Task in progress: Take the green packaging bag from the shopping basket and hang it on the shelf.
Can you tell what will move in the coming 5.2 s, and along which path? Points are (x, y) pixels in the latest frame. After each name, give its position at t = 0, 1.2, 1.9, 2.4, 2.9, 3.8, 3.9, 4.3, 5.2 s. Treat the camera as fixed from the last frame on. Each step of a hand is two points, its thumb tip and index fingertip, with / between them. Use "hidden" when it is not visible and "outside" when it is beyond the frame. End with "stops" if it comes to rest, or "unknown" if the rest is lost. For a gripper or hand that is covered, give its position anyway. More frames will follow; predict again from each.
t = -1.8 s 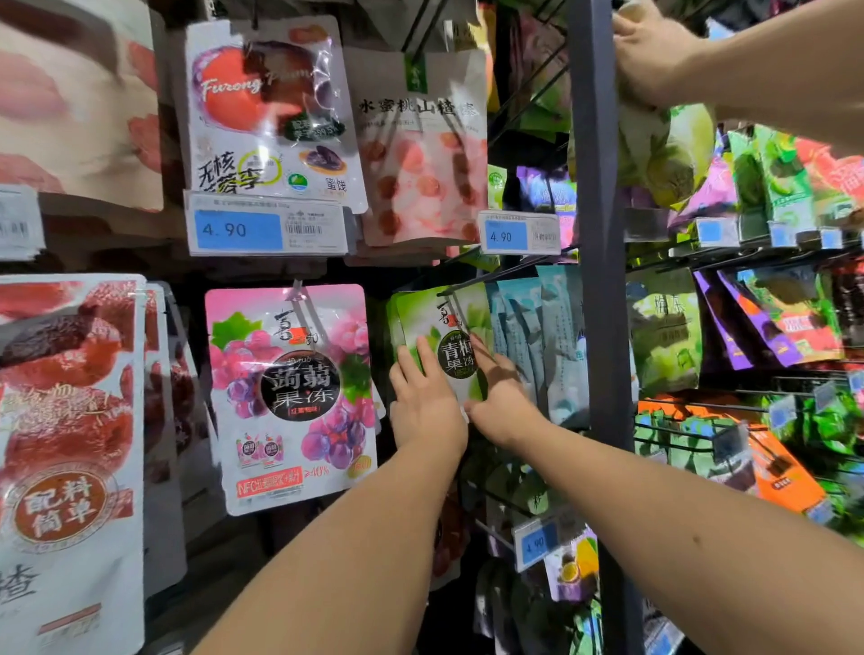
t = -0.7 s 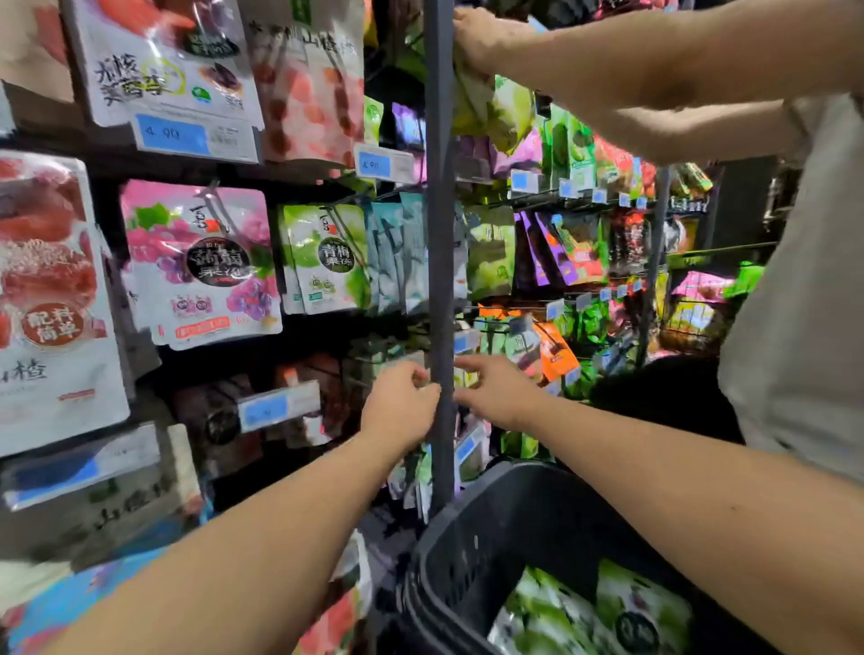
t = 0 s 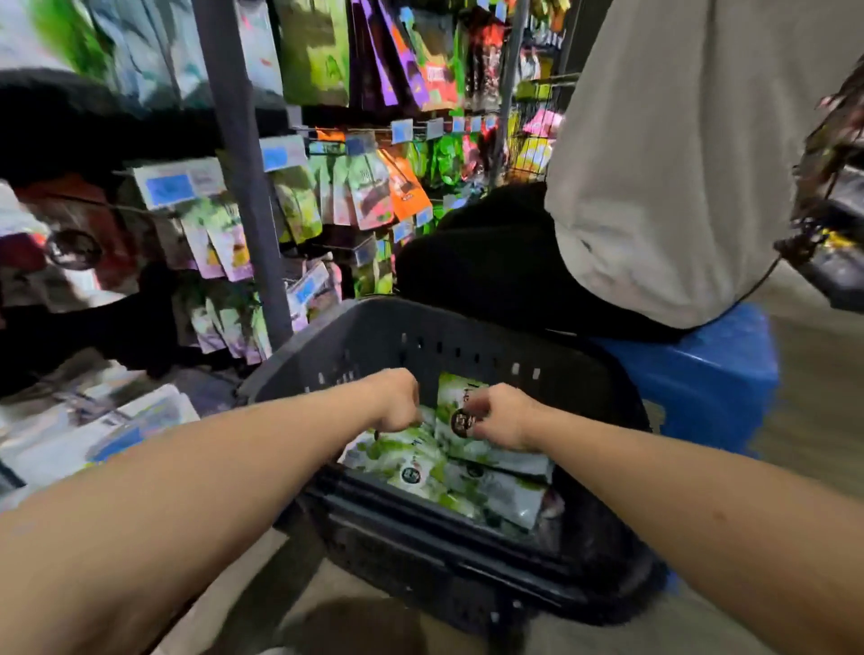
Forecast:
green plum jelly bag: hidden (409, 425) (408, 437) (396, 392) hidden hidden hidden hidden hidden
green plum jelly bag: hidden (478, 478) (456, 422) (422, 392) (420, 400) (410, 382) (403, 381) (380, 385) (371, 381)
green plum jelly bag: hidden hidden hidden (492, 468) (492, 468) (492, 468) (492, 468) (472, 462) (476, 463)
left hand: (418, 413)/(406, 419) (415, 476)/(409, 438) (396, 400)/(388, 413) (406, 376)/(398, 387) (409, 341)/(408, 375) (406, 370)/(403, 373) (399, 370)/(397, 372) (376, 374)/(374, 387) (368, 367)/(363, 368)
right hand: (464, 433)/(469, 412) (499, 459)/(497, 448) (463, 408)/(465, 415) (432, 406)/(428, 385) (430, 404)/(433, 397) (431, 383)/(431, 385) (439, 397)/(444, 400) (480, 500)/(481, 481) (481, 510)/(461, 477)

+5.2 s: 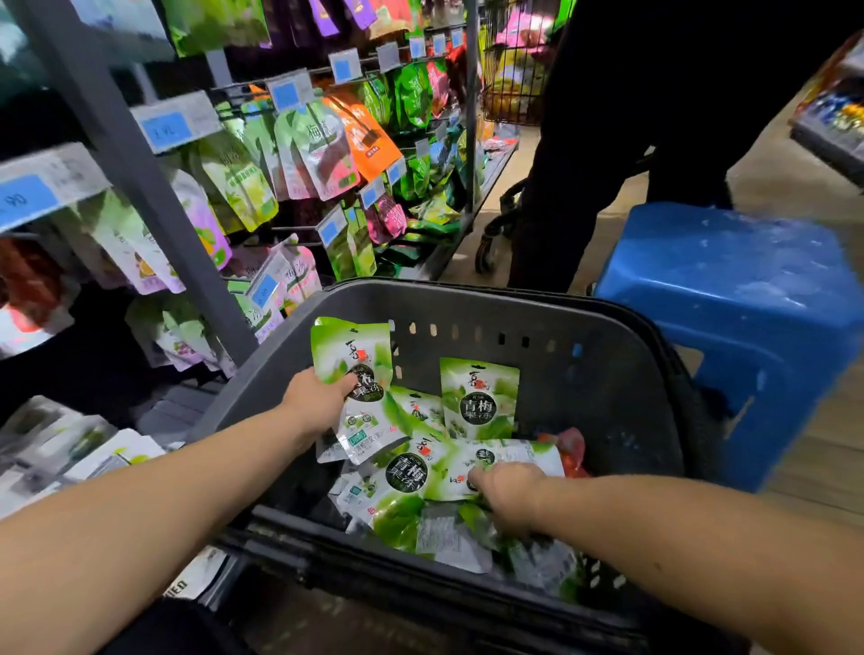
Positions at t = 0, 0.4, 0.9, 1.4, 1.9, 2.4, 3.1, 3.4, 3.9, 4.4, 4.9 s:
green plum jelly bag: (358, 388) (342, 379) (346, 379) (357, 408) (310, 433) (147, 468) outside outside outside outside outside
green plum jelly bag: (493, 471) (447, 404) (421, 360) (396, 354) (328, 353) (1, 386) hidden outside hidden outside outside
left hand: (351, 373)/(347, 374) (335, 367)/(331, 363) (356, 348)/(362, 369) (351, 323)/(378, 364) (292, 320)/(310, 331) (12, 279)/(65, 347) unknown
right hand: (507, 513)/(480, 475) (465, 406)/(459, 397) (432, 356)/(430, 367) (402, 352)/(414, 358) (343, 344)/(366, 347) (202, 305)/(215, 362) outside outside outside outside outside

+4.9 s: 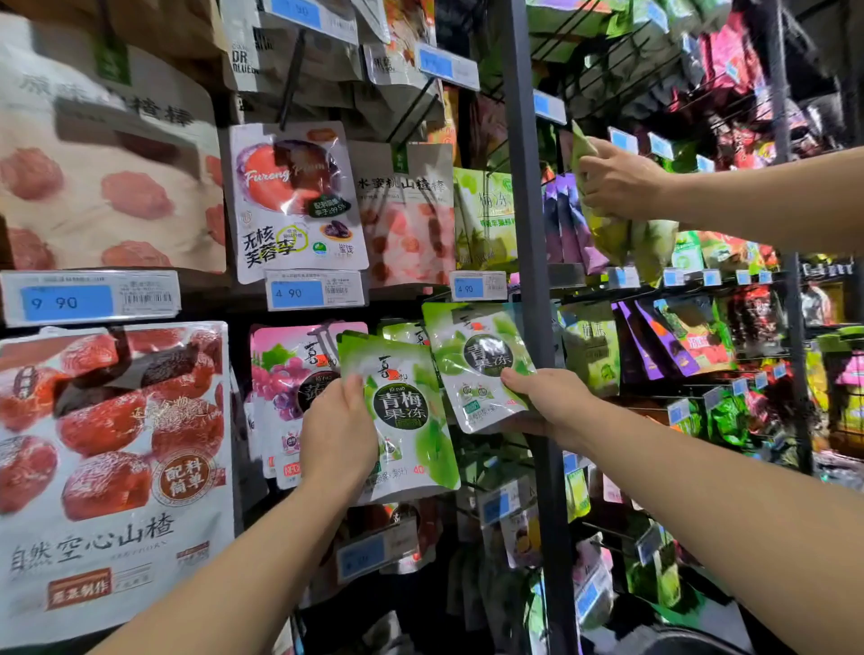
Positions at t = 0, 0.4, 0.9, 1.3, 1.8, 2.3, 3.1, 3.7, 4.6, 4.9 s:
green plum jelly bag: hidden hidden hidden hidden hidden (375, 463) (380, 433) (367, 435) (470, 372) (473, 369)
green plum jelly bag: (398, 416) (388, 420) (392, 420) (407, 420) (459, 396) (476, 364) (461, 372) (430, 370) (402, 338) (402, 338)
green plum jelly bag: (482, 365) (461, 372) (433, 366) (400, 335) (400, 335) (400, 335) (400, 335) hidden hidden hidden
left hand: (349, 372)/(361, 411) (338, 376)/(349, 418) (346, 374)/(355, 416) (365, 378)/(363, 418) (399, 367)/(396, 412) (365, 365)/(365, 413) (348, 368)/(348, 417) (341, 369)/(338, 414) (464, 343)/(444, 344) (463, 348)/(433, 340)
right hand: (495, 376)/(503, 387) (475, 384)/(482, 394) (445, 394)/(461, 394) (462, 398)/(459, 407) (480, 410)/(495, 380) (504, 377)/(517, 355) (492, 382)/(507, 351) (447, 384)/(477, 369) (493, 373)/(502, 334) (494, 368)/(505, 336)

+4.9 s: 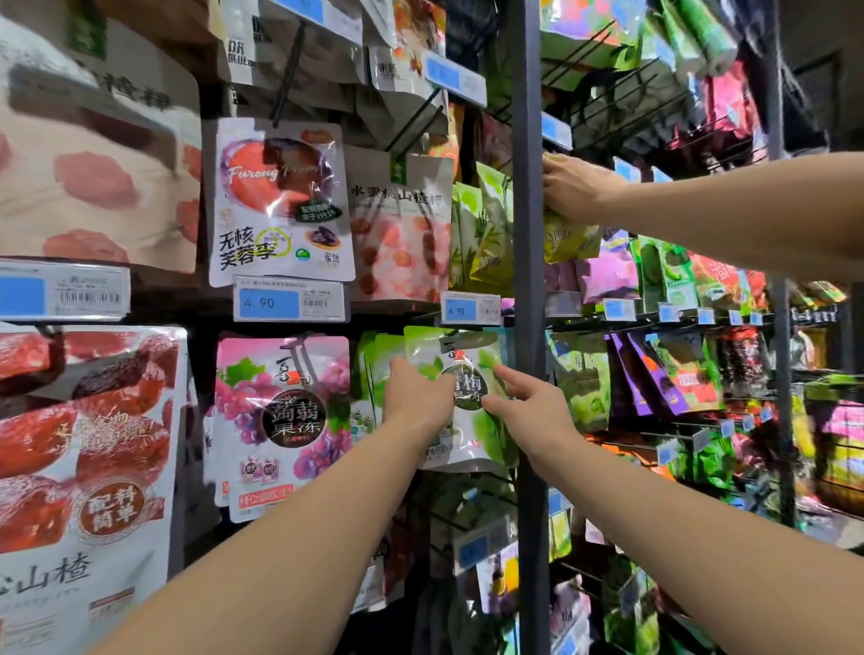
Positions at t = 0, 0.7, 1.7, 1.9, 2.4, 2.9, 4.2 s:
green plum jelly bag: (459, 397) (436, 399) (415, 395) (421, 394) (424, 403) (424, 403) hidden
left hand: (450, 374)/(418, 363) (434, 452)/(403, 391) (410, 452)/(390, 395) (430, 472)/(405, 420) outside/(536, 632) outside outside
right hand: (482, 398)/(496, 364) (437, 462)/(464, 398) (430, 460)/(449, 410) (449, 485)/(460, 424) outside/(590, 639) outside outside

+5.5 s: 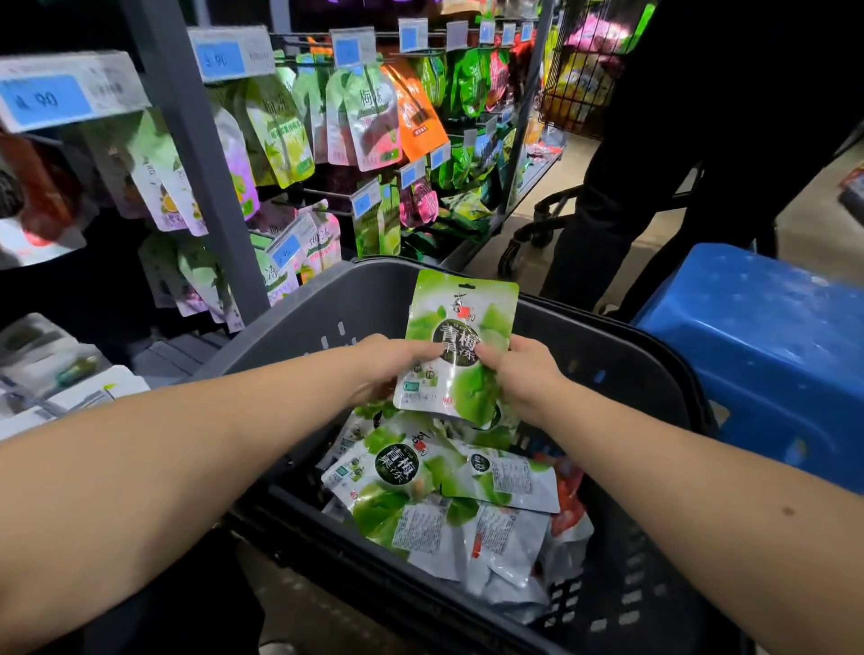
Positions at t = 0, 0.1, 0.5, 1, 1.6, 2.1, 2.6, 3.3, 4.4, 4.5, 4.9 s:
green plum jelly bag: (456, 346) (453, 341) (383, 346) (359, 357) (365, 347) (376, 374) (361, 364) (346, 353) (365, 383) (363, 391) (348, 395)
green plum jelly bag: (391, 469) (391, 469) (391, 469) (379, 462) (410, 394) (408, 391) (390, 377) (374, 366) (385, 393) (385, 402) (374, 418)
green plum jelly bag: (497, 473) (497, 473) (497, 473) (497, 473) (497, 473) (497, 473) (471, 464) (472, 413) (431, 374) (426, 372) (411, 365)
left hand: (451, 351)/(429, 366) (449, 344)/(438, 363) (379, 350)/(368, 355) (353, 360)/(346, 365) (374, 342)/(371, 366) (419, 367)/(380, 387) (393, 374)/(364, 388) (374, 363)/(340, 380) (403, 341)/(401, 375) (401, 345)/(401, 372) (368, 344)/(366, 377)
right hand: (475, 349)/(470, 346) (469, 349)/(465, 346) (445, 434)/(446, 430) (425, 460)/(434, 447) (434, 370)/(440, 361) (434, 372)/(444, 371) (483, 489)/(476, 453) (487, 407)/(491, 410) (430, 376)/(424, 378) (424, 375)/(419, 382) (404, 360)/(397, 366)

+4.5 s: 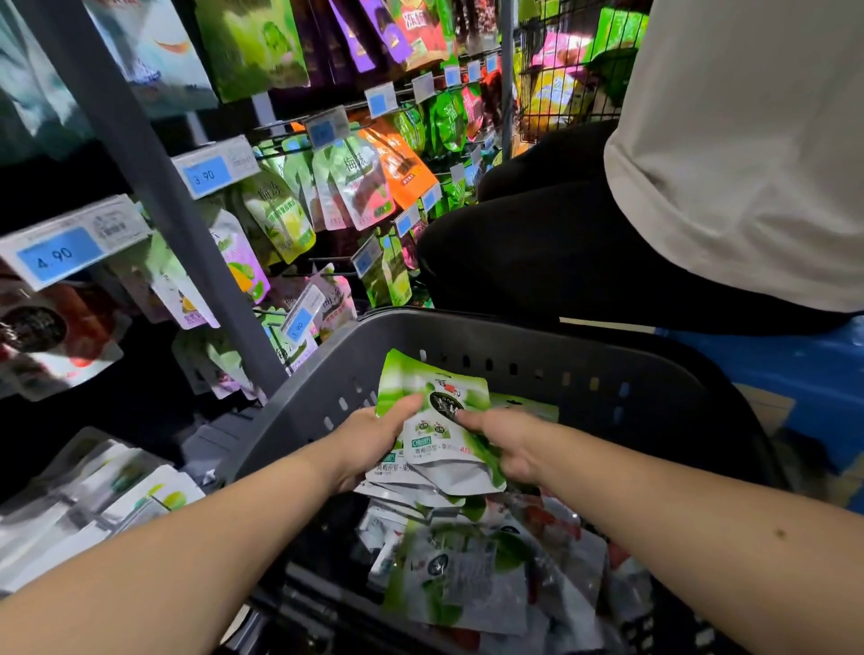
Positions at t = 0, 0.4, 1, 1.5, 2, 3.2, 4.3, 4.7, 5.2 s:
green plum jelly bag: (412, 466) (400, 483) (95, 551) outside outside outside outside outside outside
green plum jelly bag: (448, 425) (429, 424) (18, 490) hidden outside outside outside outside outside
left hand: (421, 399)/(427, 425) (387, 406)/(392, 439) outside/(33, 455) unknown
right hand: (451, 423)/(448, 430) (427, 415)/(422, 420) (160, 399)/(206, 398) unknown

